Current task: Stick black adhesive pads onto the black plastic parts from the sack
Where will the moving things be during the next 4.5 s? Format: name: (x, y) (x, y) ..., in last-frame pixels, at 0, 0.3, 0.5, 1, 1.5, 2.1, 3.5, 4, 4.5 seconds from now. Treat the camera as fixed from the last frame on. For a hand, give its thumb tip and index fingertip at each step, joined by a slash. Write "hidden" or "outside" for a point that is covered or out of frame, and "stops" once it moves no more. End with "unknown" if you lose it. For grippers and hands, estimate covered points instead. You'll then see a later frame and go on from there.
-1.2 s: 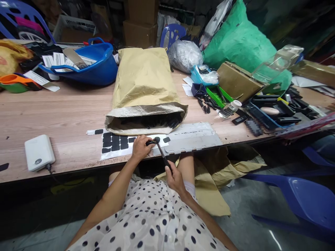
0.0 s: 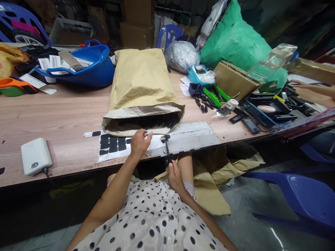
black plastic part: hidden (145, 126) (146, 130) (150, 141) (151, 142) (151, 142) hidden hidden hidden
black plastic part: hidden hidden hidden hidden hidden hidden hidden (134, 134) (152, 143)
left hand: (150, 133)/(147, 135) (147, 124)/(140, 128) (143, 128)/(139, 129) (150, 143)/(150, 141) (151, 144)/(152, 142) (151, 144)/(153, 142) (126, 126)/(125, 124) (134, 135)/(134, 133) (149, 144)/(151, 142)

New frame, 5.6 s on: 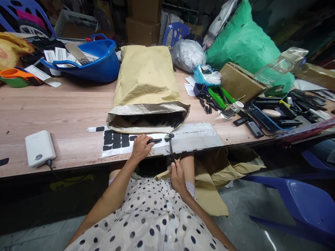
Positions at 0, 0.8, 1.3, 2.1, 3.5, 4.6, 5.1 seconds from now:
tan paper sack: (148, 88) (148, 88) (148, 88) (148, 88) (148, 88) (151, 85) (154, 82)
black plastic part: hidden hidden hidden (152, 141) (155, 163) hidden hidden
left hand: (152, 142)/(153, 140) (154, 155)/(154, 157) (138, 125)/(137, 124) (152, 143)/(153, 141) (153, 162)/(154, 162) (154, 87)/(150, 87) (158, 70)/(160, 51)

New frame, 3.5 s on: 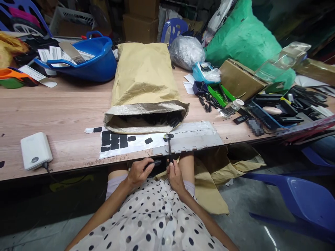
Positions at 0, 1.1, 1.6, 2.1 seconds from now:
small hammer with black handle: (170, 149) (169, 149) (170, 149) (190, 144)
tan paper sack: (146, 86) (149, 84) (151, 81) (152, 82)
left hand: (152, 163)/(153, 163) (152, 86)/(148, 86) (155, 69)/(157, 49) (146, 72)/(149, 50)
right hand: (170, 163)/(165, 160) (170, 162)/(164, 161) (170, 162)/(165, 162) (188, 156)/(187, 152)

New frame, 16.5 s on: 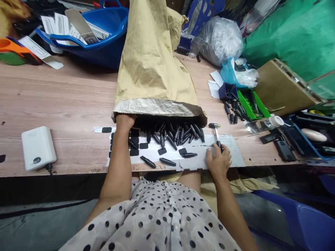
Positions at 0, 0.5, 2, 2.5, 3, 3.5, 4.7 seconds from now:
small hammer with black handle: (217, 137) (216, 137) (212, 134) (210, 134) (184, 159) (168, 161) (203, 150)
black plastic part: (167, 162) (167, 162) (168, 152) (157, 151) (163, 152) (162, 152) (167, 164)
left hand: (135, 110)/(135, 106) (156, 164)/(150, 140) (166, 153)/(169, 149) (156, 154)/(157, 147) (161, 153)/(161, 150) (159, 152)/(162, 152) (164, 168)/(165, 163)
right hand: (210, 149)/(212, 144) (208, 148)/(210, 143) (204, 145)/(206, 140) (210, 142)/(210, 139) (181, 171)/(176, 160) (172, 172)/(167, 159) (202, 161)/(202, 151)

